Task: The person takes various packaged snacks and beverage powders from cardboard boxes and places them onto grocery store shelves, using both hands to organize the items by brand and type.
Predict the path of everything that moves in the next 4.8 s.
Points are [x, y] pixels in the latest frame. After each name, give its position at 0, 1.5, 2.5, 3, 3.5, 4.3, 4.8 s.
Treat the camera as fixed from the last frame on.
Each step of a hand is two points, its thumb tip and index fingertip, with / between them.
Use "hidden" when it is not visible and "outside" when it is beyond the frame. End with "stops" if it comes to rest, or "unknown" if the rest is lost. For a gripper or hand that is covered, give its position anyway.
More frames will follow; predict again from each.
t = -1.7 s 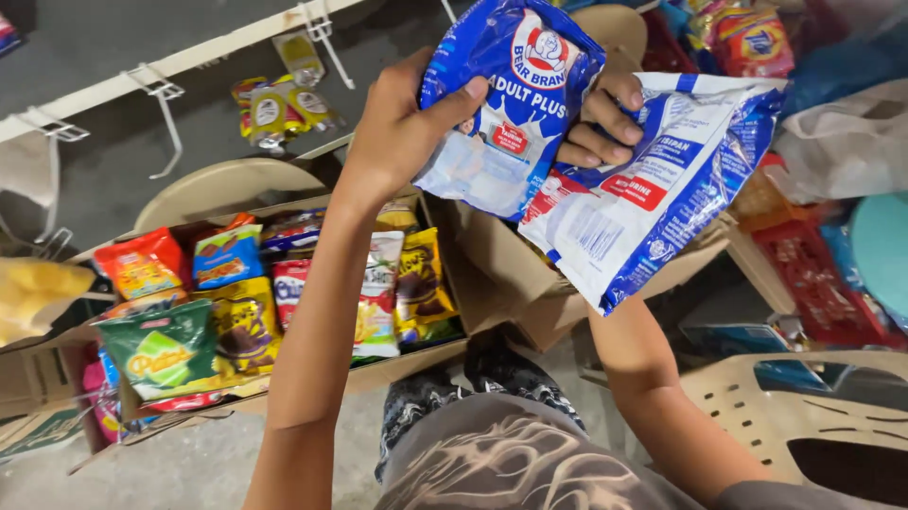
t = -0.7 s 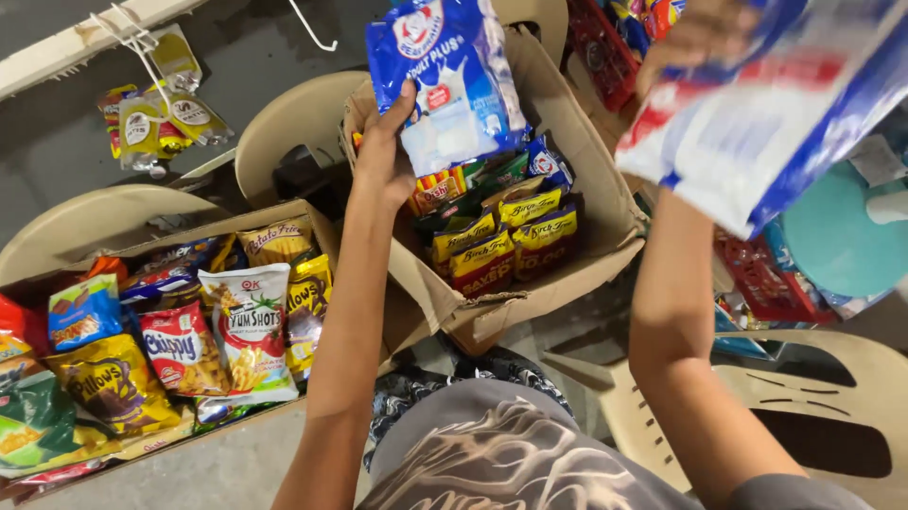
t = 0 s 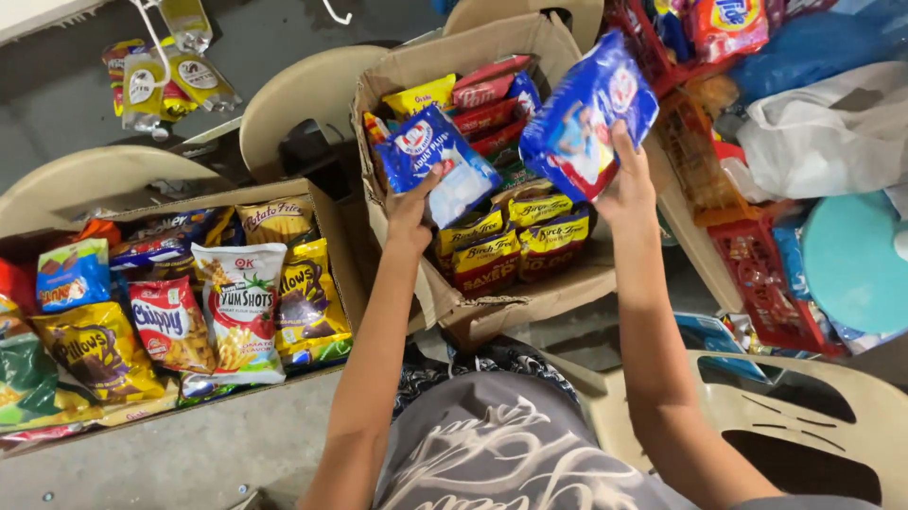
dark blue Adult Plus milk pouch: [437, 163] [502, 192] [520, 270] [484, 337] stops
dark blue Adult Plus milk pouch: [589, 120] [581, 221] [593, 237] [573, 290] stops
left hand: [439, 166]/[419, 154] [492, 201]/[474, 176] [492, 247]/[493, 248] [303, 268]/[290, 249] outside outside outside
right hand: [624, 122]/[601, 110] [605, 224]/[611, 191] [528, 234]/[526, 234] [376, 276]/[358, 236] outside outside outside

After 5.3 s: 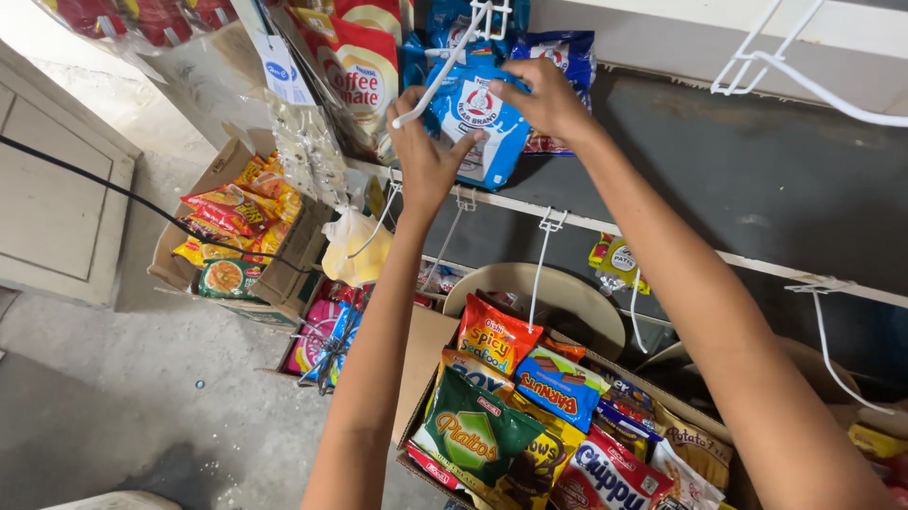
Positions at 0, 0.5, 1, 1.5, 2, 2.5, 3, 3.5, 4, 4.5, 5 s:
light blue Bear Brand milk pouch: [478, 125] [507, 156] [457, 169] [445, 178] [549, 241] [906, 499] outside outside outside outside outside
light blue Bear Brand milk pouch: hidden [469, 73] [454, 83] [492, 98] [664, 197] outside outside outside outside outside outside
left hand: [482, 137]/[427, 94] [496, 137]/[480, 135] [440, 149]/[437, 153] [426, 159]/[427, 167] [534, 212]/[531, 209] [899, 451]/[887, 433] outside outside outside outside outside
right hand: [490, 90]/[497, 89] [538, 47]/[535, 70] [455, 88]/[480, 69] [504, 88]/[517, 87] [690, 184]/[712, 175] outside outside outside outside outside outside

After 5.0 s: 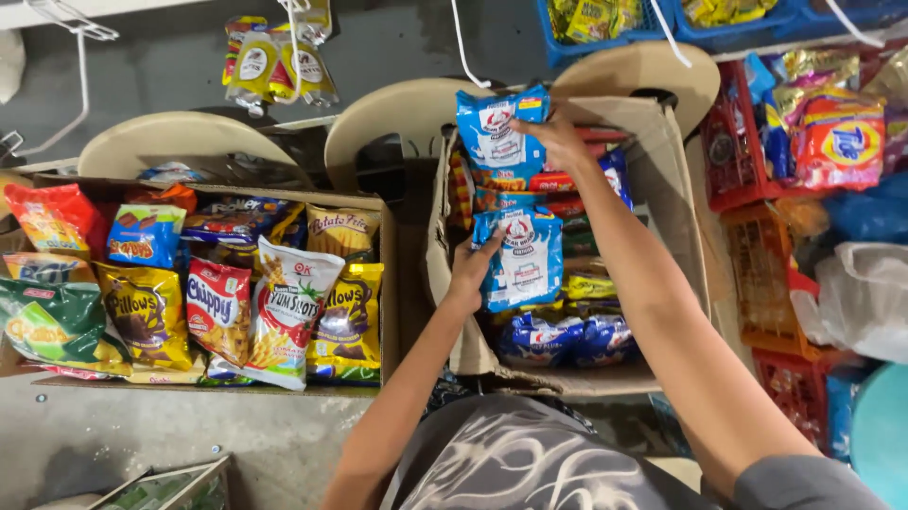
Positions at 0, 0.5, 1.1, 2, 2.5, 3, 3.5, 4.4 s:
light blue Bear Brand milk pouch: [521, 258] [513, 213] [517, 161] [508, 154] [506, 167] stops
light blue Bear Brand milk pouch: [502, 135] [507, 132] [515, 114] [506, 116] stops
left hand: [499, 232]/[505, 232] [499, 190]/[501, 189] [501, 137]/[501, 130] [503, 200]/[509, 163] [347, 210]/[332, 174] outside outside outside
right hand: [513, 123]/[513, 111] [514, 134]/[527, 122] [548, 145]/[558, 120] [529, 164]/[556, 131] [389, 187]/[403, 129] outside outside outside

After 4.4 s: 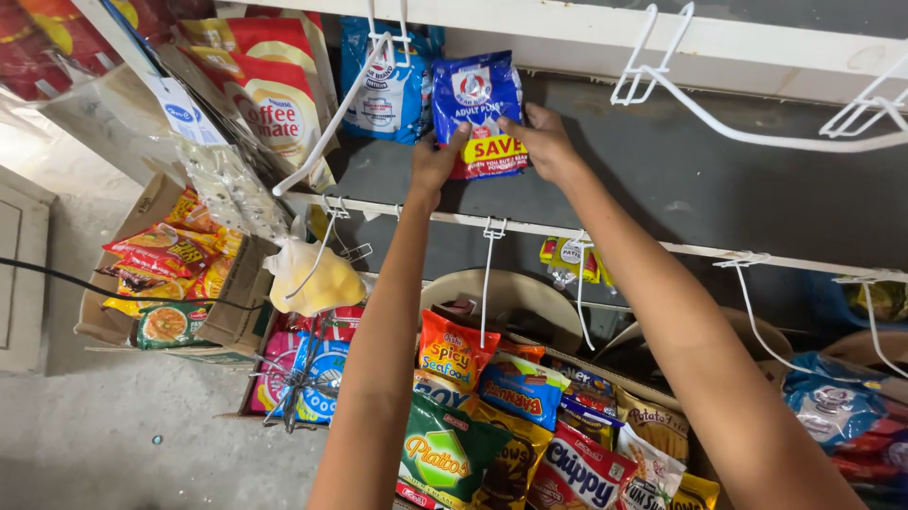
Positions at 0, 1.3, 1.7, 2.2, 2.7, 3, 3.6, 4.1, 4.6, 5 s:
dark blue milk pouch with yellow SAVE label: [481, 116] outside outside outside outside outside [894, 509] [826, 437] [837, 440] [850, 454]
left hand: [469, 127]/[461, 130] outside/[898, 421] outside outside/[902, 463] [894, 385]/[876, 382] [851, 385]/[843, 391] [814, 458]/[815, 407] [771, 439]/[772, 413] [769, 440]/[767, 394] [763, 431]/[759, 378]
right hand: [498, 118]/[502, 109] outside outside outside outside [884, 453]/[901, 446] [846, 480]/[833, 453] [778, 424]/[774, 422] [802, 447]/[789, 435] [800, 498]/[799, 460]

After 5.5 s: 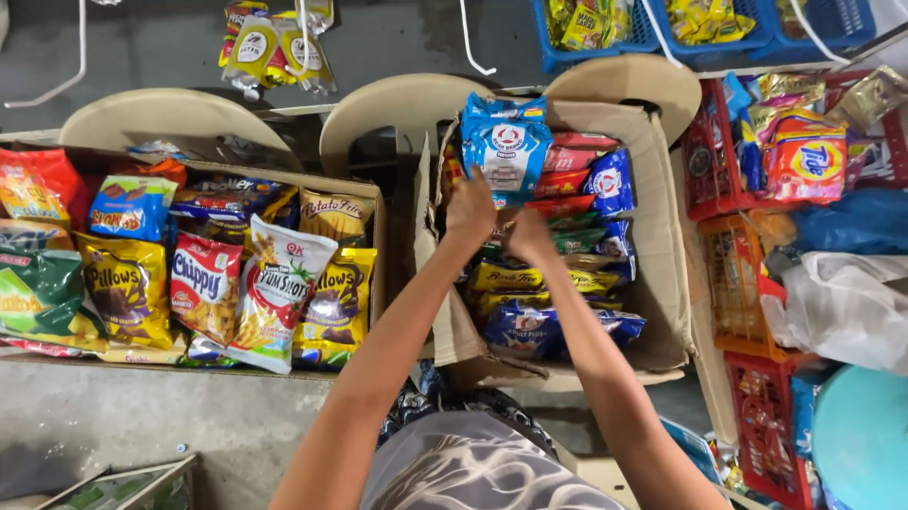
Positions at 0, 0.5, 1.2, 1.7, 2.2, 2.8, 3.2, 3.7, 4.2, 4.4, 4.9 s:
light blue Bear Brand milk pouch: [505, 156] [497, 160] [486, 159] stops
left hand: [482, 192]/[465, 168] [472, 152]/[450, 137] [422, 215]/[421, 183] [37, 242]/[19, 205] outside outside outside outside outside outside outside
right hand: [504, 229]/[503, 216] [511, 171]/[529, 153] [483, 185]/[488, 173] [165, 301]/[166, 268] outside outside outside outside outside outside outside

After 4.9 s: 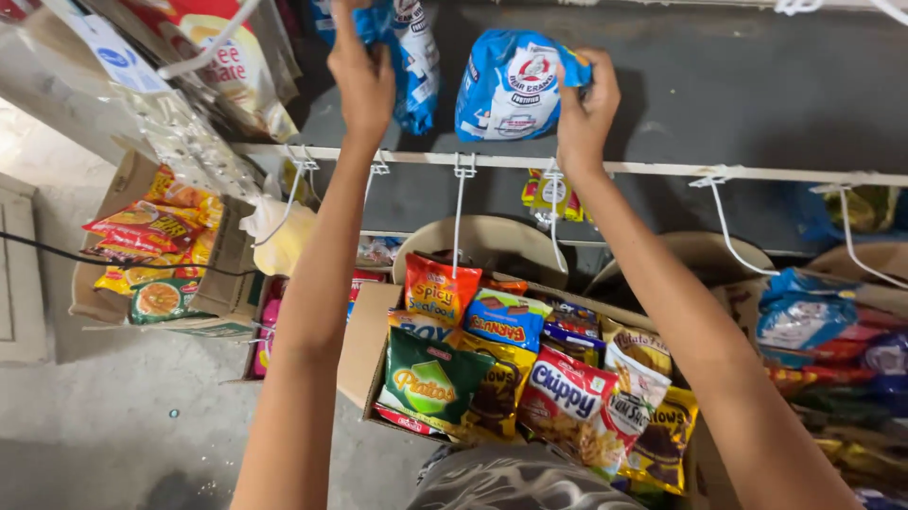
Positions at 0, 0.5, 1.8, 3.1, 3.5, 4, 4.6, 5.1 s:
light blue Bear Brand milk pouch: [516, 88] [756, 238] [818, 391] outside outside outside [888, 298] [889, 296]
light blue Bear Brand milk pouch: [390, 50] [570, 245] [800, 352] outside [880, 292] [882, 267] [890, 266] [890, 266]
left hand: [377, 49]/outside [509, 216]/[473, 183] [781, 363]/[768, 350] [897, 326]/[884, 316] [858, 304]/[850, 297] [866, 278]/[827, 264] [887, 332]/outside [890, 346]/outside
right hand: [558, 67]/[571, 61] [841, 231]/[845, 208] outside/[862, 374] outside outside outside outside outside

